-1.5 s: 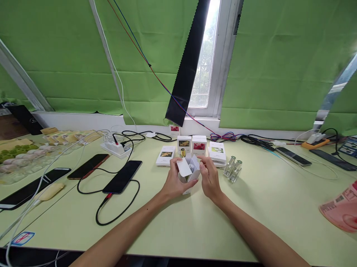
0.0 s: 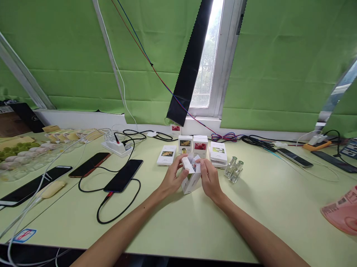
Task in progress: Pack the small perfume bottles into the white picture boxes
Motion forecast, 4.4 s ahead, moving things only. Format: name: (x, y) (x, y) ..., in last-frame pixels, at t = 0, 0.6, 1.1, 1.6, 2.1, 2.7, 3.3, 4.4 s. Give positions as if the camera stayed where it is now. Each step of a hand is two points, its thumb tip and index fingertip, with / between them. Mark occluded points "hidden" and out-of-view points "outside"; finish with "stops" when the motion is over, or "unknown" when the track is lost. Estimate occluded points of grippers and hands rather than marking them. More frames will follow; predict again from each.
white box with green picture: (191, 177) (185, 175) stops
left hand: (189, 168)/(189, 156) (180, 161)/(188, 157) (178, 156)/(183, 156) (182, 160)/(182, 157) (182, 165)/(183, 156) (185, 162)/(183, 156) (185, 164)/(181, 151) (191, 171)/(192, 159)
right hand: (202, 161)/(195, 164) (197, 169)/(190, 167) (192, 173)/(186, 163) (192, 172)/(188, 162) (192, 171)/(186, 168) (192, 170)/(187, 165) (196, 166)/(196, 156) (195, 167)/(188, 165)

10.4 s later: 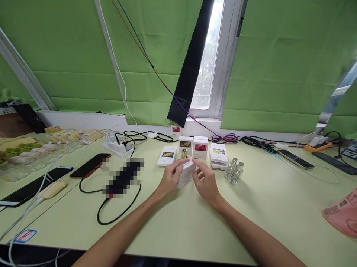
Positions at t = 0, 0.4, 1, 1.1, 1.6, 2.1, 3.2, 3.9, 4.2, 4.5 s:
white box with green picture: (186, 174) (186, 173) (186, 174) (185, 174) (189, 173) (192, 172) (194, 155) (186, 150) stops
left hand: (184, 164)/(191, 160) (184, 163)/(188, 160) (186, 166)/(188, 157) (186, 166)/(187, 156) (187, 166)/(186, 153) (189, 167)/(188, 158) (191, 176)/(193, 176) (188, 175)/(191, 176) (190, 177)/(192, 179) (190, 181)/(193, 182)
right hand: (195, 170)/(189, 160) (194, 171)/(190, 160) (189, 170)/(190, 155) (188, 170)/(190, 155) (181, 183)/(190, 155) (190, 174)/(190, 159) (196, 158)/(195, 156) (198, 159)/(187, 146) (197, 157)/(185, 145) (195, 157)/(183, 144)

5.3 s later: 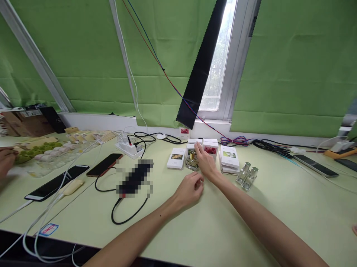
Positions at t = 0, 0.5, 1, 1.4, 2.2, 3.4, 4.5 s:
round glass perfume bottle with gold cap: (192, 162) (192, 162) (192, 162) (192, 162) (198, 163) (205, 173) (206, 173)
left hand: (201, 184)/(203, 186) (200, 183)/(203, 185) (200, 184)/(203, 186) (202, 185)/(204, 187) (203, 184)/(206, 187) (170, 169)/(177, 157) (178, 164)/(180, 165)
right hand: (205, 158)/(195, 144) (204, 157)/(196, 144) (204, 164)/(196, 148) (196, 162)/(195, 152) (199, 168)/(197, 152) (207, 177)/(208, 158) (206, 176)/(204, 160)

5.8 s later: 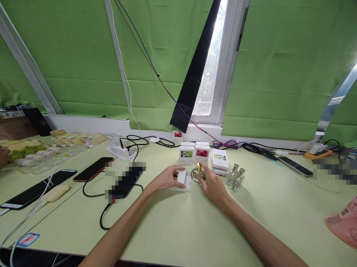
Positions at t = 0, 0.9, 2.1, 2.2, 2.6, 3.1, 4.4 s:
white box with dark yellow picture: (178, 180) (180, 179) (186, 179) (187, 179) (189, 180) (191, 179) (189, 182)
left hand: (186, 188)/(186, 169) (185, 192)/(184, 175) (194, 190)/(194, 170) (195, 190)/(193, 169) (198, 191)/(195, 169) (198, 189)/(196, 169) (193, 186)/(195, 172)
right hand: (200, 177)/(199, 163) (200, 177)/(198, 162) (202, 170)/(208, 165) (202, 171)/(208, 165) stops

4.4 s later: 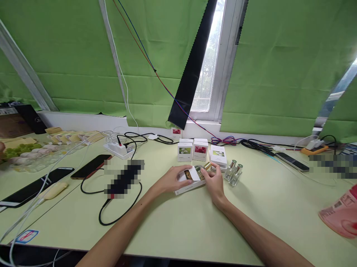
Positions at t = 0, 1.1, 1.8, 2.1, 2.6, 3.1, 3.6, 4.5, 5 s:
left hand: (191, 182)/(193, 168) (190, 190)/(191, 167) (187, 193)/(191, 167) (186, 193)/(191, 167) (187, 192)/(191, 167) (190, 190)/(192, 167) (192, 189)/(194, 166) stops
right hand: (201, 168)/(209, 163) (202, 167)/(210, 162) (203, 167)/(211, 162) (203, 166)/(210, 162) (203, 167)/(210, 162) (202, 167)/(210, 163) (203, 167)/(212, 163) (204, 166)/(209, 167) (203, 167)/(204, 170)

